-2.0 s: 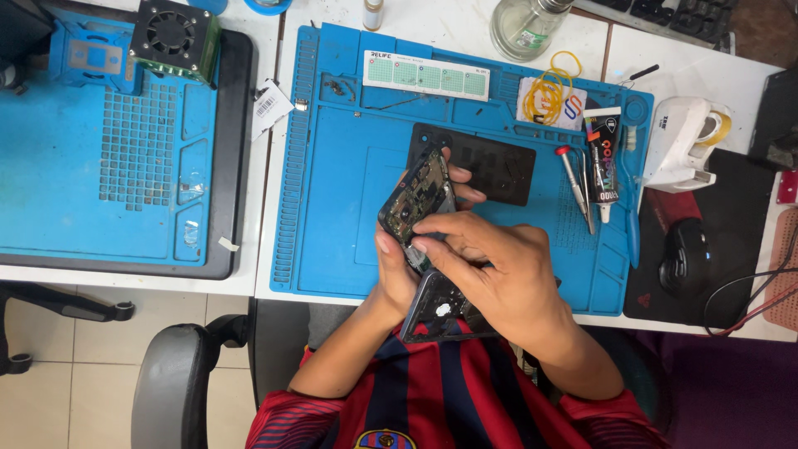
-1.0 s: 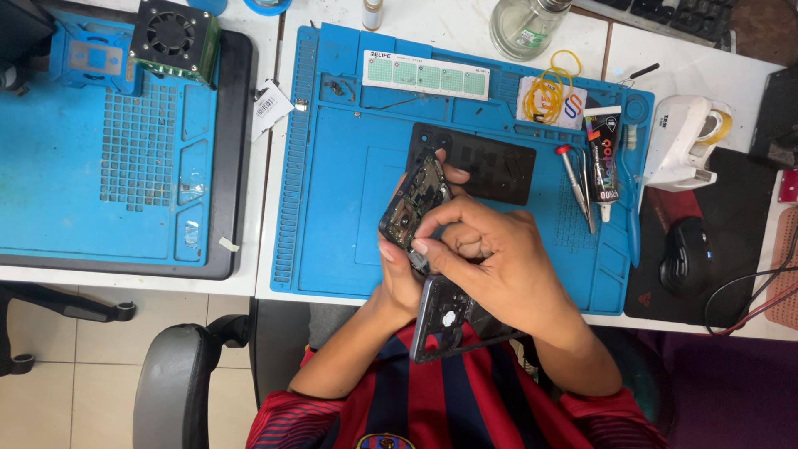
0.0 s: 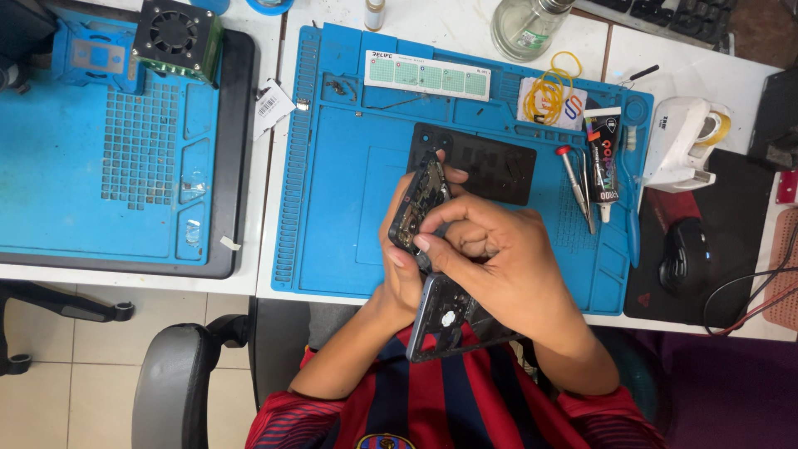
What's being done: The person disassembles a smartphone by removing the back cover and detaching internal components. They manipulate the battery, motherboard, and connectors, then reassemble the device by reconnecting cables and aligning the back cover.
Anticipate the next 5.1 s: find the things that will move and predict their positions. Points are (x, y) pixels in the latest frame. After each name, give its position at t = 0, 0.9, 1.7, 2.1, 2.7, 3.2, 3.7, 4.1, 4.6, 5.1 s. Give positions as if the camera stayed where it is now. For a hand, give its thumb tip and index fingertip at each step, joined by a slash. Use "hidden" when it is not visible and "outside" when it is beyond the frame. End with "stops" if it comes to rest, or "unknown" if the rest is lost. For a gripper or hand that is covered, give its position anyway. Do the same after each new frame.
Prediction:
opened smartphone with exposed motherboard and battery: (424, 243) (423, 242) (434, 235) (435, 258) (438, 264) (444, 269) (445, 271) (445, 277) (447, 275) (451, 271)
blue-edged black phone housing frame: (464, 318) (472, 314) (529, 280) (623, 246) (620, 233) (638, 239) (644, 242) stops
left hand: (393, 253)/(452, 177) (389, 247)/(451, 167) (393, 204)/(459, 196) (425, 213)/(475, 206) (447, 248)/(473, 192) (447, 246)/(481, 223) (445, 255)/(475, 220) (445, 258)/(466, 217) (442, 255)/(461, 220) (432, 253)/(467, 230)
right hand: (425, 242)/(431, 232) (423, 238)/(433, 228) (450, 243)/(453, 224) (501, 241)/(480, 215) (504, 248)/(471, 222) (508, 237)/(497, 217) (497, 242)/(507, 215) (501, 259)/(502, 234) (500, 266)/(507, 237) (507, 258)/(512, 231)

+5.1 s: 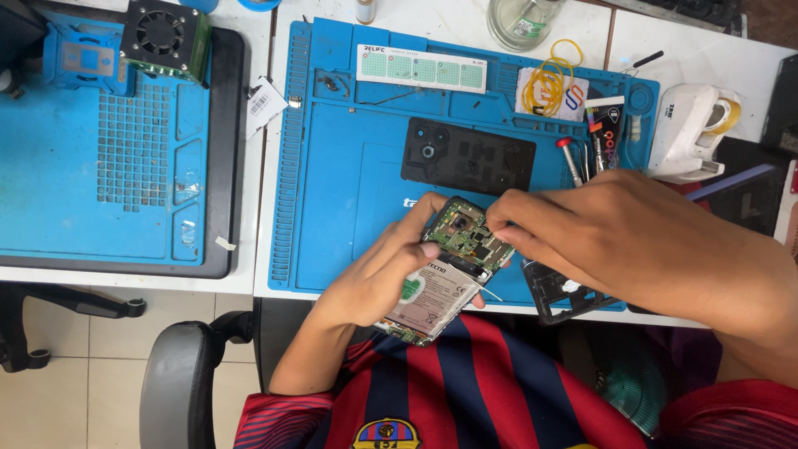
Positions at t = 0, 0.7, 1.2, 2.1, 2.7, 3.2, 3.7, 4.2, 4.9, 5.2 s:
opened smartphone with exposed motherboard and battery: (449, 268) (450, 271) (449, 242) (448, 230) (450, 230) (456, 234) (455, 244) (456, 252) (453, 271) (455, 275)
blue-edged black phone housing frame: (648, 243) (633, 243) (582, 270) (578, 280) (595, 266) (581, 245) (603, 243) (636, 213) (646, 213) (655, 211)
left hand: (430, 250)/(466, 226) (442, 254)/(464, 218) (449, 262)/(441, 186) (450, 252)/(434, 186) (450, 261)/(433, 187) (456, 272)/(444, 187) (458, 236)/(445, 183) (463, 245)/(458, 183) (472, 256)/(465, 182) (459, 260)/(451, 190)
right hand: (506, 255)/(510, 226) (492, 259)/(492, 235) (483, 283)/(474, 258) (496, 286)/(474, 264) (485, 292)/(484, 275) (478, 281)/(471, 264) (490, 270)/(490, 241) (488, 264)/(477, 229) (508, 246)/(493, 228) (504, 252)/(496, 236)

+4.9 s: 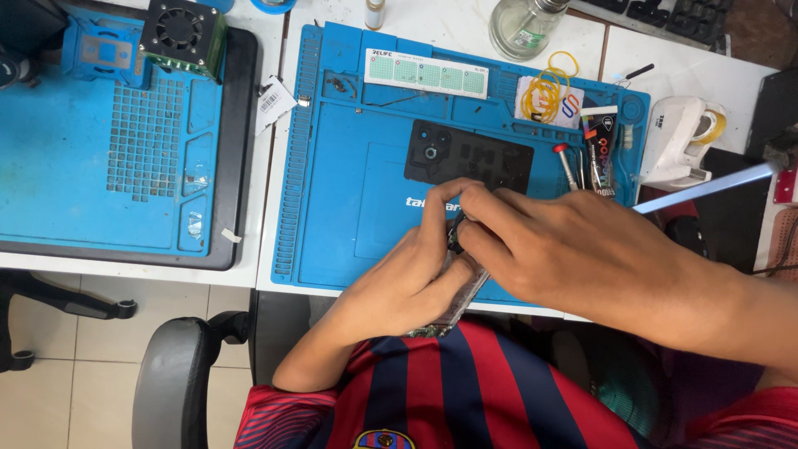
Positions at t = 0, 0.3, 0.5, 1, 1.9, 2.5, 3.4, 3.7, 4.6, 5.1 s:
blue-edged black phone housing frame: (642, 212) (651, 210) (649, 211) (633, 209) (620, 221) (614, 223) (606, 229) (594, 238) (574, 273) (569, 282)
left hand: (475, 253)/(470, 183) (462, 259)/(455, 191) (453, 263)/(462, 223) (451, 247)/(477, 227) (461, 242)/(482, 202) (458, 247)/(467, 200) (458, 262)/(468, 194) (452, 262)/(479, 184) (450, 256)/(472, 216) (441, 248)/(484, 208)
right hand: (510, 244)/(497, 226) (506, 250)/(499, 234) (508, 245)/(491, 225) (483, 237)/(465, 198) (486, 238)/(463, 204) (483, 238)/(468, 203) (483, 243)/(460, 199) (514, 232)/(475, 188) (527, 253)/(512, 240) (523, 234)/(506, 228)

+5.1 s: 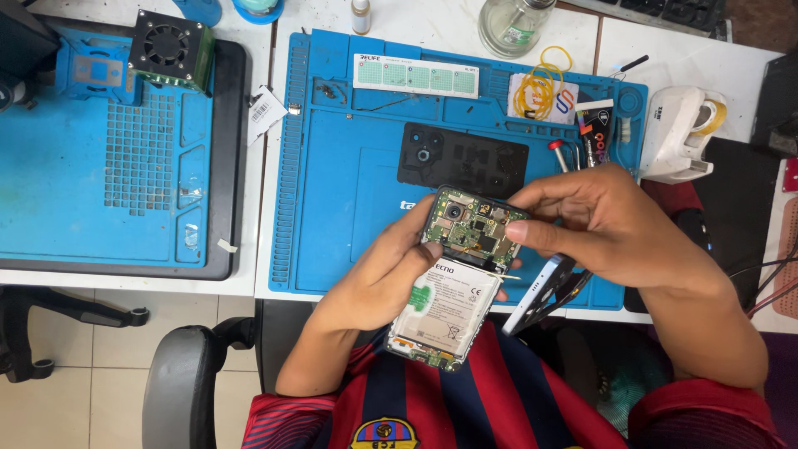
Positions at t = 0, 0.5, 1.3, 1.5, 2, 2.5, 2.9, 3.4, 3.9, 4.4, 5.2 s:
opened smartphone with exposed motherboard and battery: (456, 277) (453, 266) (465, 274) (469, 272) (474, 269) (475, 265) (474, 266) (474, 267) (464, 256) (460, 254) (430, 225)
blue-edged black phone housing frame: (561, 281) (543, 284) (547, 295) (546, 295) (546, 284) (553, 282) (548, 280) (549, 283) (545, 272) (557, 267) (594, 274)
left hand: (432, 250)/(474, 209) (429, 239)/(455, 201) (448, 254)/(465, 225) (447, 253)/(465, 225) (458, 260)/(469, 212) (461, 255)/(470, 205) (462, 256)/(471, 205) (467, 259)/(477, 205) (451, 241)/(464, 190) (445, 231)/(461, 183) (406, 195)/(433, 165)
right hand: (514, 233)/(497, 228) (503, 248)/(487, 221) (505, 266)/(491, 227) (505, 268)/(492, 231) (505, 261)/(497, 225) (508, 254)/(492, 216) (508, 258)/(491, 221) (505, 263)/(499, 231) (492, 248)/(478, 221) (527, 242)/(511, 189) (602, 251)/(576, 235)

